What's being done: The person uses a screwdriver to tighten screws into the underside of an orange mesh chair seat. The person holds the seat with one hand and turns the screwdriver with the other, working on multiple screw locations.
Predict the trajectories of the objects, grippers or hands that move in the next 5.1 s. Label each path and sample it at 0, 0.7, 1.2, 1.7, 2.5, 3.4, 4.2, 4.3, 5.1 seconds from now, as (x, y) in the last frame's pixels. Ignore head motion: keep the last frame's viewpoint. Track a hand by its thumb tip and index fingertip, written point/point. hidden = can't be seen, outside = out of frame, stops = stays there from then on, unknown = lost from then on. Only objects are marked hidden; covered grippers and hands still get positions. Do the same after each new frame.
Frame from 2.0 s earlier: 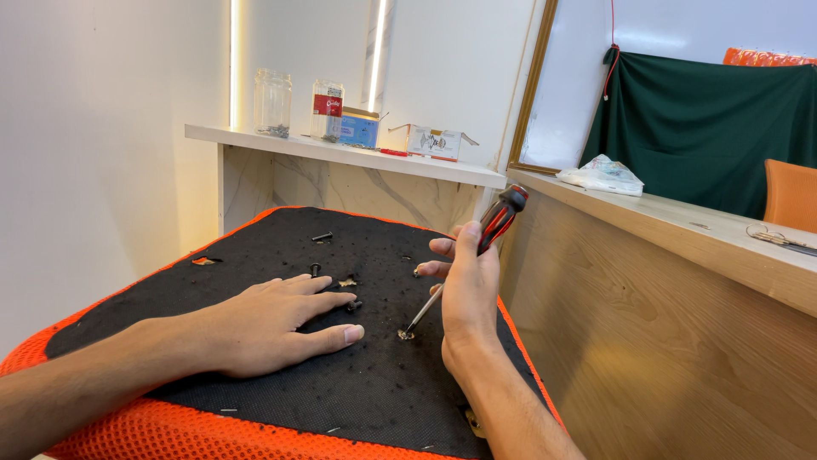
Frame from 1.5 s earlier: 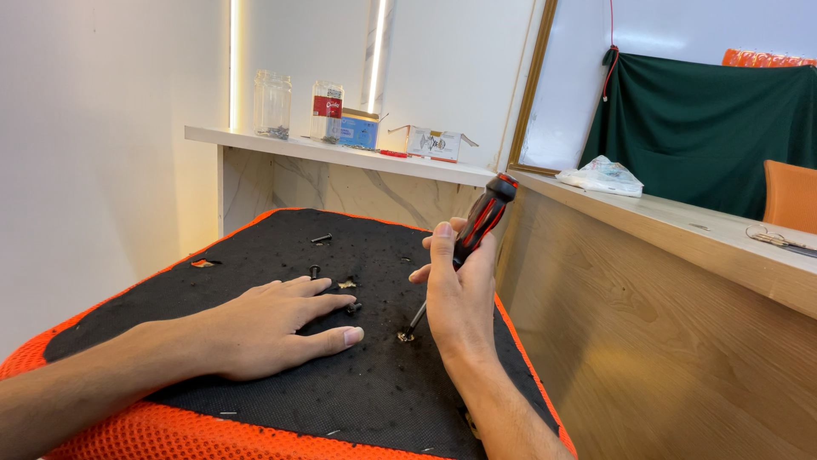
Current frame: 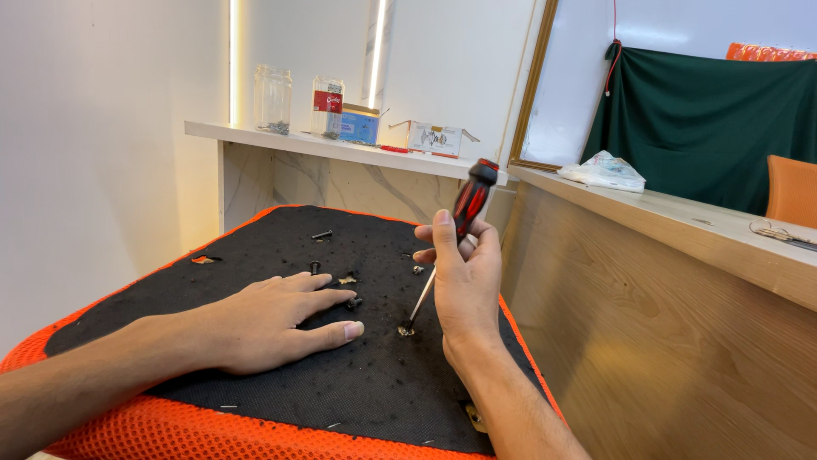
right hand: (446, 214)/(444, 218) (477, 221)/(441, 222) (474, 221)/(437, 223) (453, 221)/(431, 218) (464, 220)/(445, 222) (445, 215)/(422, 226) (438, 212)/(433, 222) (450, 219)/(439, 222) (444, 211)/(434, 221)

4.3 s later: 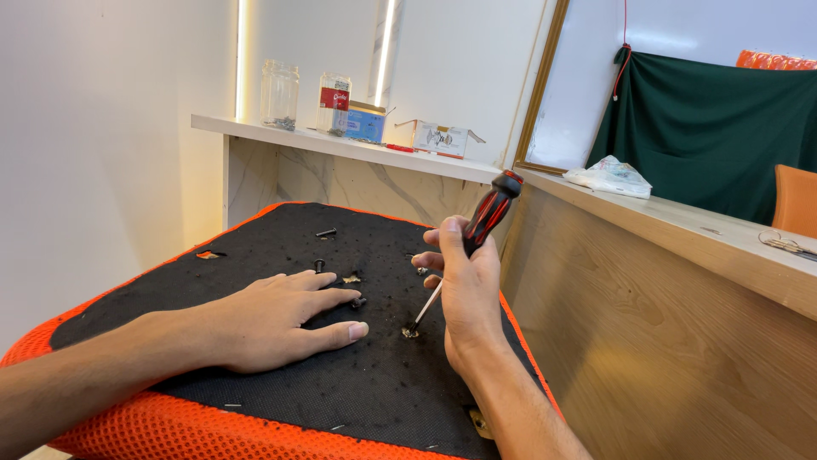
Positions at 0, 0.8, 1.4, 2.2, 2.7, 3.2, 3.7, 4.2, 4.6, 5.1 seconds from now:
red and black screwdriver: (467, 245) (452, 235) (471, 246) (457, 240) (458, 238) (463, 242) (447, 235) (450, 234) (458, 242) (450, 234)
left hand: (354, 332)/(349, 295) (354, 331)/(348, 293) (354, 330)/(349, 292) (348, 319)/(332, 262) (279, 304)/(293, 273) (284, 294)/(295, 275) (280, 293)/(295, 275) (279, 293)/(301, 275) (280, 293)/(305, 276) (287, 293)/(310, 276)
right hand: (458, 221)/(445, 224) (451, 213)/(440, 223) (445, 226)/(455, 226) (469, 217)/(446, 217) (478, 217)/(447, 213) (451, 222)/(444, 224) (455, 217)/(438, 223) (455, 214)/(437, 225) (477, 218)/(449, 215) (449, 218)/(437, 219)

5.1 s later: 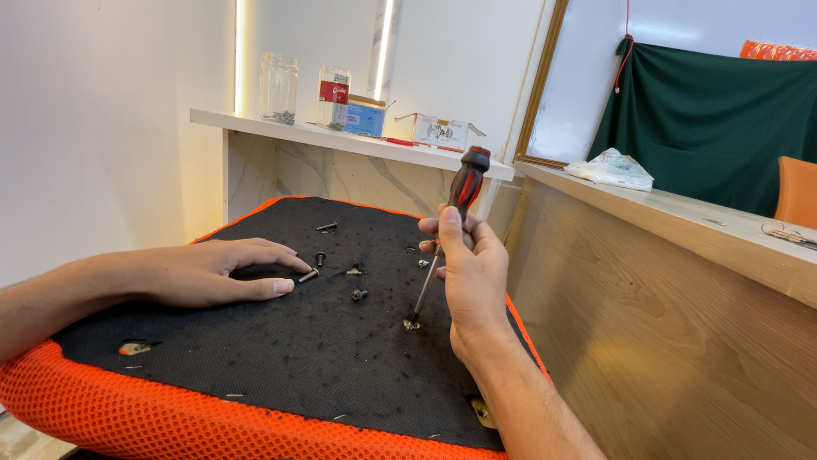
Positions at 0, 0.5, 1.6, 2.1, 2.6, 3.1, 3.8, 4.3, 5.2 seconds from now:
red and black screwdriver: (451, 229) (450, 229) (467, 236) (488, 265) (497, 273) (499, 245) (491, 288) (475, 273) (478, 256)
left hand: (287, 288)/(310, 271) (287, 290)/(310, 273) (287, 291)/(310, 273) (288, 289)/(308, 273) (288, 288)/(309, 272) (279, 264)/(275, 234) (241, 268)/(178, 225) (266, 263)/(244, 233) (326, 269)/(322, 259)
right hand: (450, 212)/(438, 213) (453, 211)/(434, 221) (451, 212)/(440, 223) (475, 241)/(479, 252) (498, 250)/(492, 266) (496, 215)/(486, 239) (477, 302)/(484, 305) (468, 283)/(488, 289) (466, 264)/(486, 279)

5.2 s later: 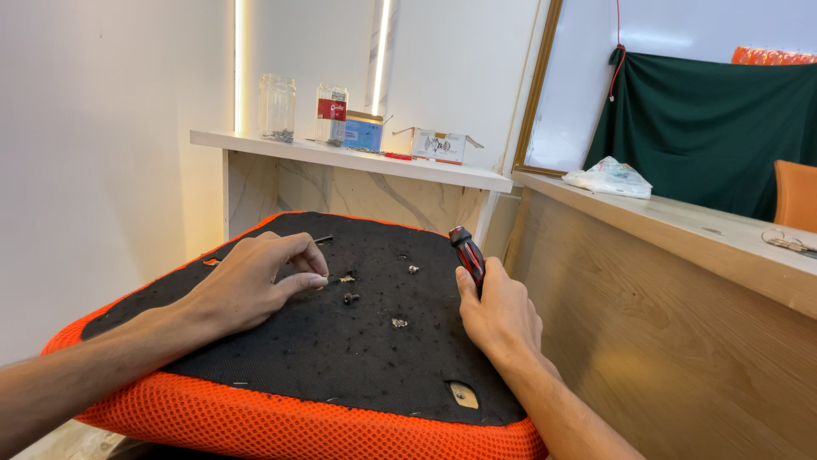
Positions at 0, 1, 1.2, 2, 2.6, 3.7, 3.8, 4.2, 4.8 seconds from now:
red and black screwdriver: (472, 262) (598, 270) (597, 272) (518, 236) (504, 241) (495, 240) (496, 241) (494, 247) (537, 260)
long silver screw: (317, 281) (460, 368) (461, 371) (463, 373) (462, 369) (460, 373) (459, 369) (458, 364) (452, 371)
left hand: (323, 278)/(319, 269) (465, 378)/(474, 369) (464, 380)/(480, 369) (463, 386)/(462, 375) (462, 383)/(454, 370) (469, 393)/(448, 380) (470, 390)/(444, 377) (461, 383)/(455, 365) (457, 410)/(465, 353)
right hand: (461, 270)/(481, 284) (591, 242)/(586, 255) (591, 246)/(586, 259) (523, 184)/(508, 208) (493, 200)/(487, 211) (499, 200)/(487, 206) (499, 199)/(487, 204) (497, 205)/(472, 210) (539, 216)/(525, 220)

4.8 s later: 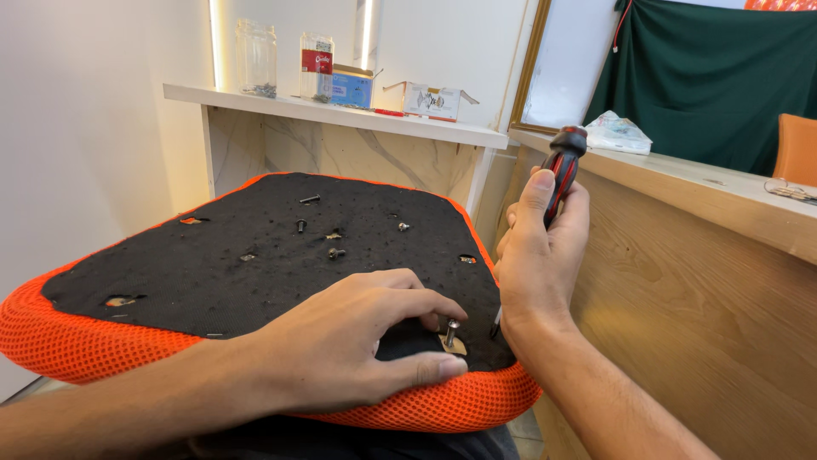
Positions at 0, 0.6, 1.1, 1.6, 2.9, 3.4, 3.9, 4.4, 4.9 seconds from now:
red and black screwdriver: (541, 220) (542, 220) (538, 227) (523, 211) (529, 193) (528, 188) (513, 191) (496, 192) (476, 202)
long silver screw: (451, 333) (460, 329) (460, 332) (467, 324) (456, 319) (459, 318) (461, 322) (461, 328) (456, 334)
left hand: (455, 373)/(464, 316) (469, 410)/(464, 315) (468, 379)/(472, 324) (461, 328)/(469, 320) (457, 332)/(459, 321) (458, 330)/(466, 320) (463, 329)/(466, 319) (461, 331)/(469, 326) (454, 340)/(460, 334)
right hand: (545, 171)/(530, 178) (547, 182)/(529, 193) (563, 192)/(524, 200) (539, 186)/(528, 184) (539, 170)/(525, 161) (533, 169)/(523, 161) (521, 166)/(509, 157) (498, 159)/(544, 81) (458, 168)/(479, 69)

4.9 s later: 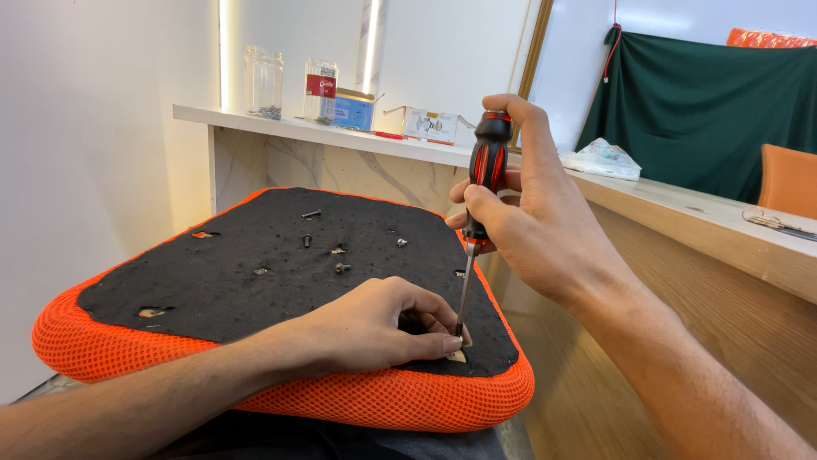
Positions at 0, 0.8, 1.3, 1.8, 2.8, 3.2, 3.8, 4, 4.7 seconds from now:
red and black screwdriver: (477, 215) (477, 206) (478, 207) (489, 212) (481, 210) (471, 209) (486, 214) (495, 215) (484, 210)
left hand: (455, 347)/(461, 342) (426, 333)/(428, 301) stops
right hand: (462, 183)/(482, 92) (453, 174)/(477, 87) (460, 179)/(473, 89) (468, 184)/(493, 99) (467, 198)/(489, 104) (442, 189)/(452, 98) (477, 199)/(506, 109) (477, 200)/(526, 112) (460, 198)/(492, 113)

